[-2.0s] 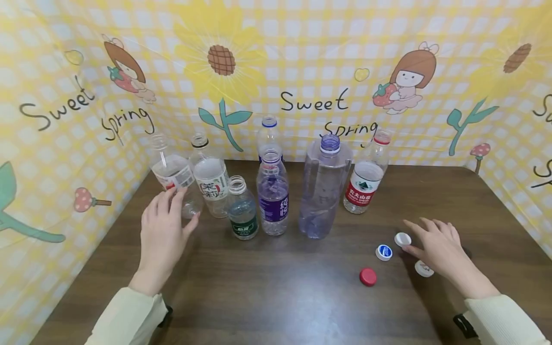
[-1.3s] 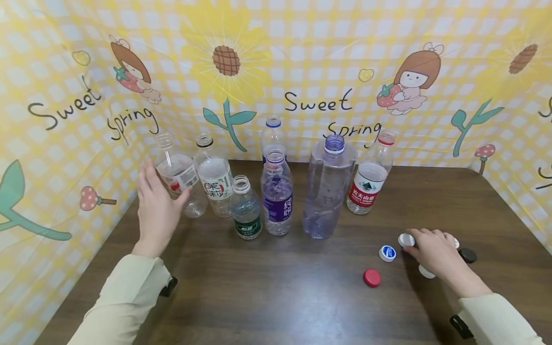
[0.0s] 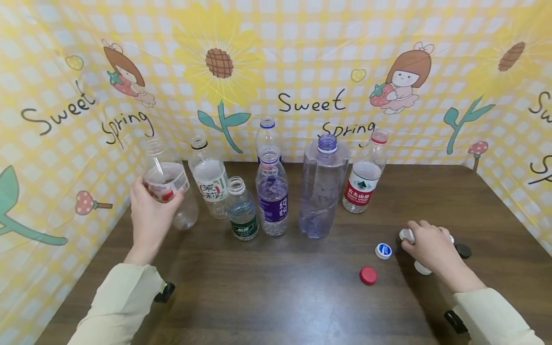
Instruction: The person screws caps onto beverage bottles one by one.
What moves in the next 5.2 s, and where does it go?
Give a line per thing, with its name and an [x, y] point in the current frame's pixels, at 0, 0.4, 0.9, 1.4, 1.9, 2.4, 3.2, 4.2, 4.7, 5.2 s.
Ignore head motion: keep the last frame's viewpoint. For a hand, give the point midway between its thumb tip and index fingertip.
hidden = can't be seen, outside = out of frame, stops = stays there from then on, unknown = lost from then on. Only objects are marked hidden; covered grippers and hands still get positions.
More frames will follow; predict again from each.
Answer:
clear bottle with white and red barcode label: [170, 185] [156, 191] [174, 195] [232, 214] [283, 225] [304, 231] [312, 230] stops
plain white bottle cap: [406, 235] [412, 230] [413, 216] [405, 204] [386, 198] [371, 193] [326, 189] [318, 193] stops
left hand: [157, 181] [143, 189] [162, 200] [219, 215] [270, 226] [290, 230] [298, 230] [302, 234] stops
right hand: [393, 233] [399, 227] [399, 215] [391, 205] [374, 200] [360, 196] [315, 191] [306, 194] [304, 193] [301, 192]

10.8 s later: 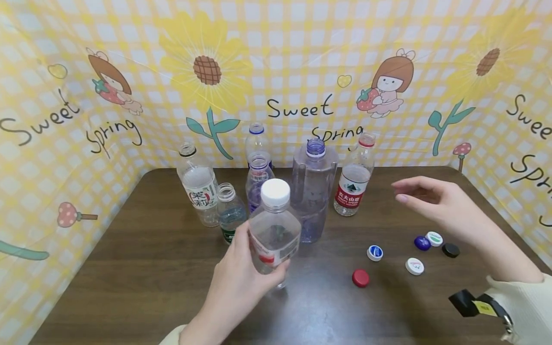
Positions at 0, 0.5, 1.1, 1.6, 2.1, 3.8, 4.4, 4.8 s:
clear bottle with white and red barcode label: [275, 237] [200, 221] [130, 204] [130, 207] [137, 203] stops
plain white bottle cap: [275, 193] [180, 170] [82, 154] [95, 166] [109, 165] stops
left hand: [263, 241] [196, 231] [129, 211] [125, 210] [128, 207] [146, 184] [174, 172] [183, 171]
right hand: [384, 193] [421, 209] [442, 229] [439, 240] [439, 244] [442, 245] [441, 241] [439, 239]

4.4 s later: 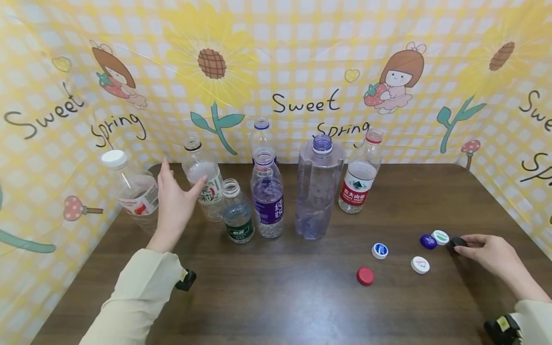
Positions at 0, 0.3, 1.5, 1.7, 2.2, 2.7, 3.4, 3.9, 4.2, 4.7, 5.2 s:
clear tea bottle with white and green label and black neck ring: [205, 181] [205, 181] [191, 197] [186, 205] [202, 221] [251, 236] [294, 243] [308, 243] stops
black bottle cap: [458, 243] [455, 241] [448, 234] [444, 230] [428, 217] [405, 205] [357, 198] [330, 200] [322, 199] [317, 201] [316, 200]
left hand: [178, 167] [187, 167] [175, 183] [169, 190] [183, 209] [237, 225] [282, 231] [296, 231] stops
right hand: [448, 240] [446, 238] [436, 231] [432, 228] [413, 216] [390, 204] [343, 197] [316, 199] [311, 198] [306, 200] [306, 200]

